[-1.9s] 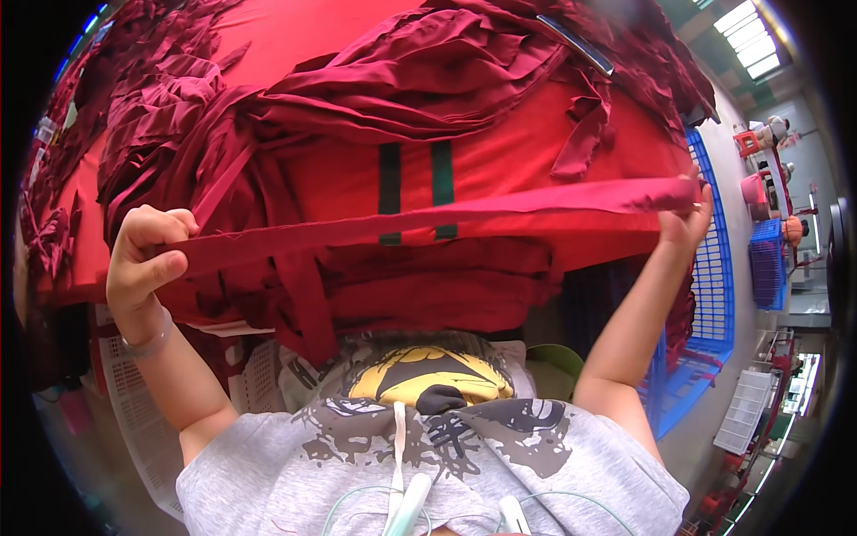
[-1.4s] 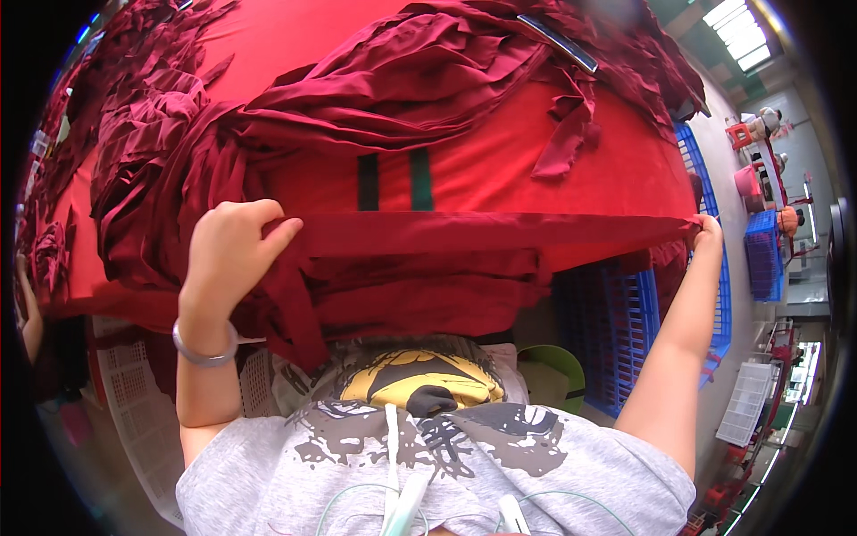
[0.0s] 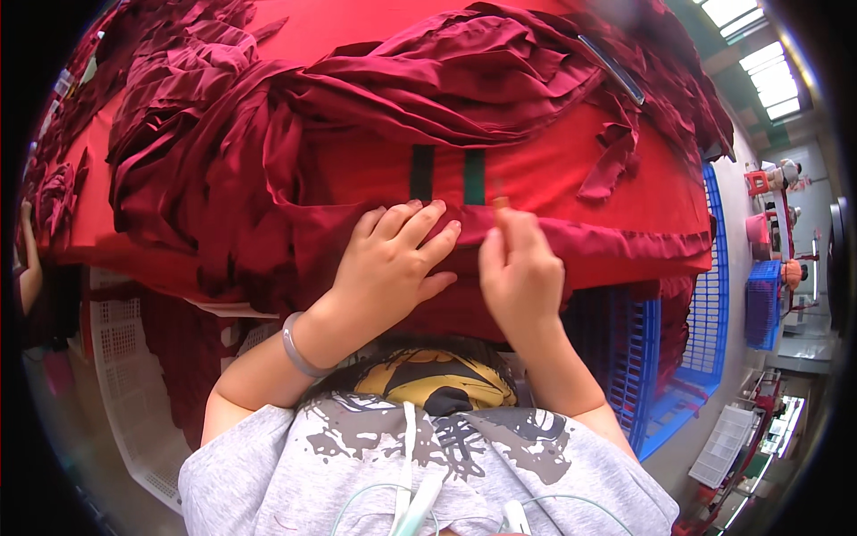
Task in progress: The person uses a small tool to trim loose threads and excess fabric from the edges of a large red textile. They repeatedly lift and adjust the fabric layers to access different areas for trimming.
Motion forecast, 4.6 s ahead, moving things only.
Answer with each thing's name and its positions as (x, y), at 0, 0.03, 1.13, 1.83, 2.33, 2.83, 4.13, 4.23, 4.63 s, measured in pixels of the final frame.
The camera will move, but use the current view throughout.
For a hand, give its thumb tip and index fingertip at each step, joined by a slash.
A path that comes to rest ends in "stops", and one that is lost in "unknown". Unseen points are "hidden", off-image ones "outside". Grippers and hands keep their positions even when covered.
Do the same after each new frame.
small orange-handled trimming tool: (501, 204) (515, 197) (455, 235) (455, 228) (469, 239) (468, 222) (552, 198) (561, 211) (553, 233)
burgundy satin fabric strip: (475, 225) (478, 224) (483, 224) (481, 223) (486, 224) (492, 221) (375, 291) (305, 289) hidden
left hand: (445, 275)/(454, 224) (445, 275)/(454, 224) (425, 266)/(441, 222) (427, 261)/(441, 222) (427, 268)/(448, 229) (426, 266)/(451, 232) (195, 214)/(200, 215) (144, 194)/(144, 184) (426, 174)/(430, 152)
right hand: (492, 238)/(498, 222) (502, 231)/(509, 214) (458, 267)/(459, 245) (456, 259)/(459, 235) (479, 264)/(477, 237) (476, 246)/(475, 225) (529, 195)/(534, 196) (539, 206)/(543, 209) (532, 227)/(546, 245)

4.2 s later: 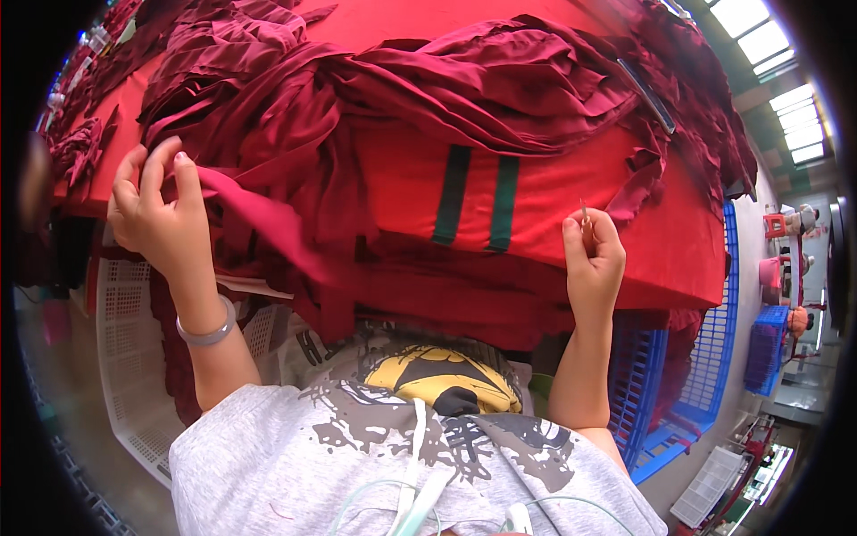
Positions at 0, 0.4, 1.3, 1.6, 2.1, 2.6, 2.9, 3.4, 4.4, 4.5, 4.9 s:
small orange-handled trimming tool: (587, 226) (577, 247) (675, 230) (718, 290) hidden hidden hidden (499, 228) (519, 201) (542, 202) (484, 229)
burgundy satin fabric strip: hidden (494, 149) (489, 168) (492, 207) (517, 222) (550, 236) (555, 237) (526, 227) (498, 219) (502, 221) (510, 222)
left hand: (179, 154)/(180, 144) (461, 175)/(467, 153) (234, 188)/(260, 160) (254, 191)/(276, 165) (360, 202)/(390, 184) (407, 247)/(435, 212) (412, 251)/(439, 212) (444, 265)/(467, 221) (459, 267)/(482, 223) (459, 268)/(480, 221) (453, 262)/(470, 214)
right hand: (566, 219)/(569, 223) (557, 239)/(568, 258) (716, 213)/(706, 220) (740, 270)/(735, 268) (732, 287)/(735, 276) (716, 287)/(720, 281) (709, 275)/(714, 274) (506, 262)/(513, 226) (515, 232)/(526, 203) (523, 228)/(534, 198) (487, 258)/(492, 227)

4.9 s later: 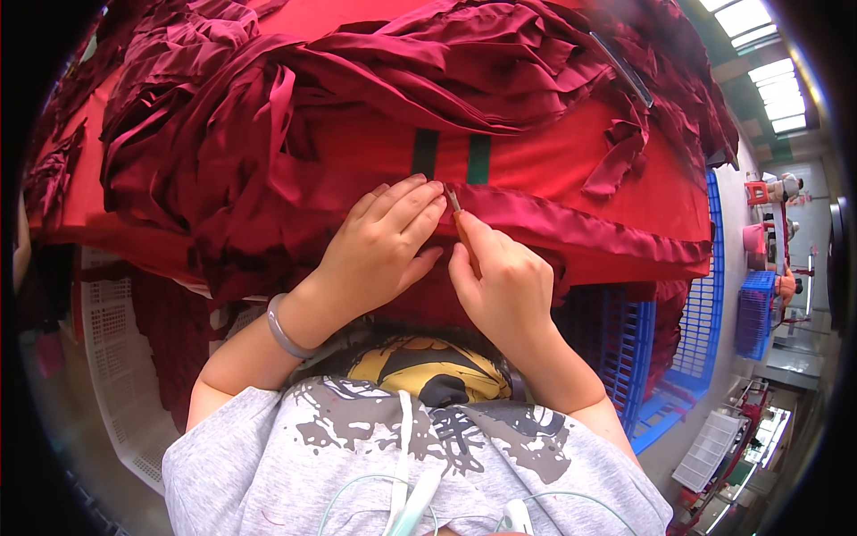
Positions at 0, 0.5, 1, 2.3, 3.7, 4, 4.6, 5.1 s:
small orange-handled trimming tool: (458, 214) (458, 212) (469, 223) (499, 179) (491, 191) (546, 211) (582, 279) (549, 188)
burgundy satin fabric strip: (485, 205) (486, 205) (492, 206) (480, 196) (466, 222) (433, 249) hidden hidden
burgundy satin fabric strip: hidden hidden hidden hidden hidden hidden (481, 129) (449, 215)
left hand: (428, 251)/(441, 200) (428, 243)/(444, 201) (426, 248)/(454, 210) (421, 247)/(449, 205) (416, 244)/(447, 220) (283, 233)/(299, 224) (435, 157)/(444, 134) (332, 271)/(357, 260)
right hand: (463, 245)/(466, 212) (462, 241)/(467, 207) (476, 246)/(476, 212) (503, 199)/(510, 187) (477, 200)/(475, 204) (538, 205)/(535, 216) (544, 243)/(558, 280) (553, 140)/(503, 128)

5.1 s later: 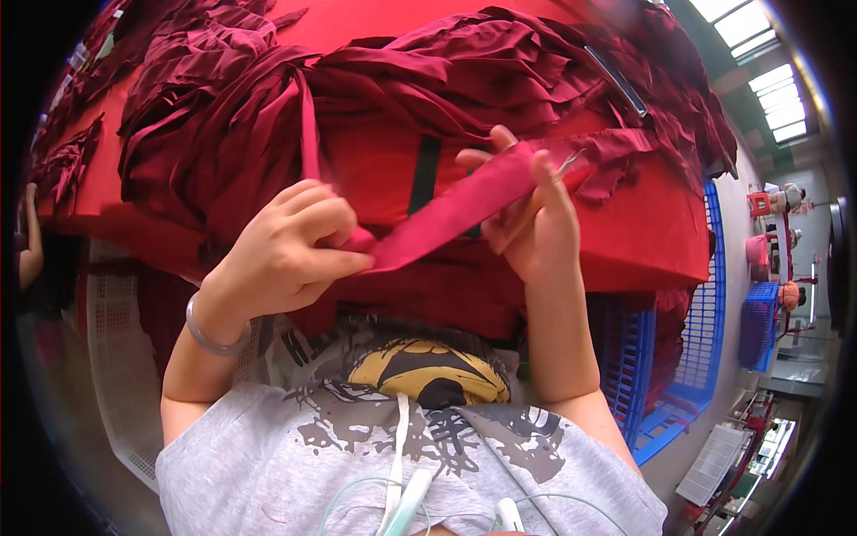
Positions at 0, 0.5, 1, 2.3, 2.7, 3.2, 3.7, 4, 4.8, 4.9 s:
small orange-handled trimming tool: (542, 190) (701, 264) hidden (469, 232) (471, 225) (467, 214) (466, 237) (464, 215) (490, 201) (479, 213)
burgundy satin fabric strip: (449, 214) (465, 210) (497, 234) (493, 224) (492, 226) (492, 221) (484, 221) (493, 220) (467, 217) (466, 220)
left hand: (339, 264)/(363, 253) (219, 201)/(234, 183) (320, 230)/(335, 196) (432, 260)/(450, 220) (434, 257)/(451, 221) (435, 250)/(451, 223) (429, 255)/(444, 217) stops
right hand: (544, 146)/(499, 136) (723, 234)/(722, 221) (717, 248)/(714, 250) (475, 263)/(475, 227) (475, 270)/(473, 231) (471, 246)/(470, 212) (467, 264)/(466, 227) (464, 245)/(467, 214) (477, 223)/(485, 192) (477, 244)/(481, 209)

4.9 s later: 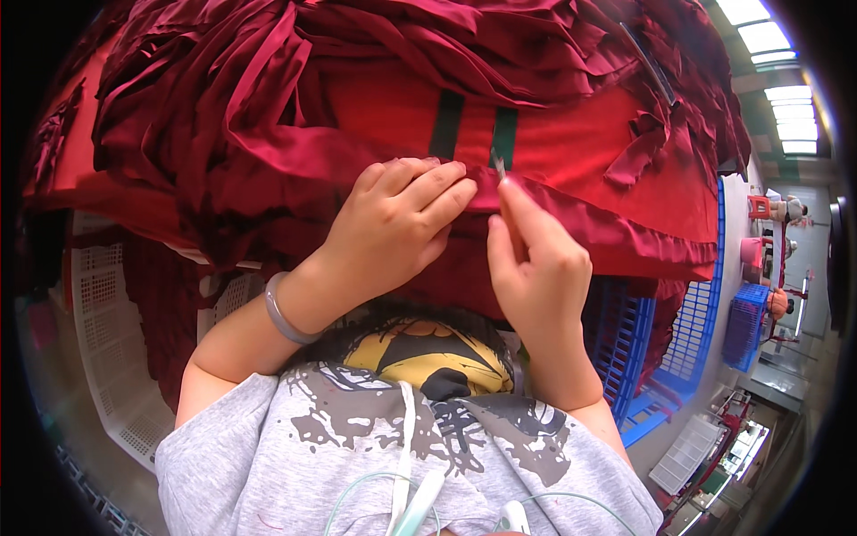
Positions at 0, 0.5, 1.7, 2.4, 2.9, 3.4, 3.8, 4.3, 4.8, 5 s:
small orange-handled trimming tool: (503, 185) (485, 202) (471, 163) (547, 209) (607, 230) (580, 252) (563, 186) (685, 226) (731, 277) (723, 270)
burgundy satin fabric strip: (486, 190) (507, 193) (466, 191) (483, 227) hidden hidden hidden hidden hidden hidden
burgundy satin fabric strip: hidden hidden hidden hidden hidden (531, 96) (523, 139) (463, 161) (496, 190) (493, 191)
left hand: (440, 224)/(467, 189) (436, 224)/(469, 191) (436, 224)/(465, 187) (444, 241)/(437, 227) (289, 98)/(287, 81) (473, 123)/(475, 108) (431, 203)/(442, 188) (224, 179)/(249, 150) (286, 155)/(305, 144) (338, 178)/(351, 153)
right hand: (499, 220)/(507, 181) (491, 236)/(491, 200) (488, 179)/(491, 173) (519, 205)/(519, 205) (567, 210)/(590, 255) (541, 233)/(565, 272) (567, 136)/(542, 158) (715, 203)/(714, 188) (734, 253)/(731, 241) (731, 250)/(729, 248)

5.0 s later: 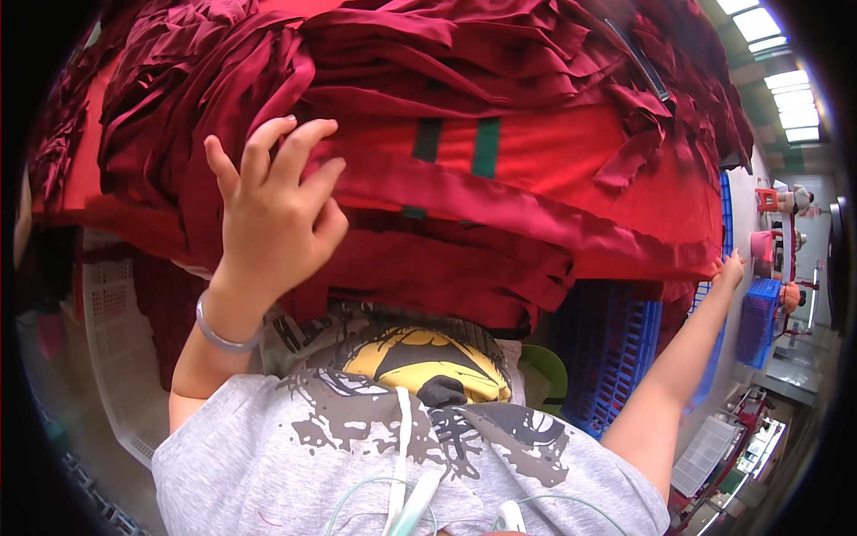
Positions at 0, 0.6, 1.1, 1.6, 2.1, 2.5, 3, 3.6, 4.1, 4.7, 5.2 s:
small orange-handled trimming tool: (731, 267) (700, 245) (697, 223) (479, 206) (501, 187) (480, 216) (463, 211) (461, 190) (482, 197) (476, 224) (501, 187)
burgundy satin fabric strip: (489, 201) (523, 215) (516, 213) (497, 200) (478, 198) (498, 203) (490, 202) (497, 198) (466, 199) (494, 205) (475, 203)
left hand: (325, 199)/(336, 174) (389, 235)/(419, 184) (401, 238)/(436, 192) (419, 243)/(455, 195) (424, 241)/(460, 195) (425, 247)/(460, 200) (425, 250)/(444, 197) (424, 250)/(445, 198) (423, 252)/(452, 206) stops
right hand: (738, 246)/(737, 245) (694, 236)/(690, 244) (687, 209)/(686, 222) (487, 248)/(489, 204) (505, 216)/(511, 190) (487, 239)/(489, 210) (466, 242)/(466, 212) (470, 221)/(474, 193) (478, 226)/(480, 196) (479, 245)/(479, 215) (501, 214)/(506, 173)

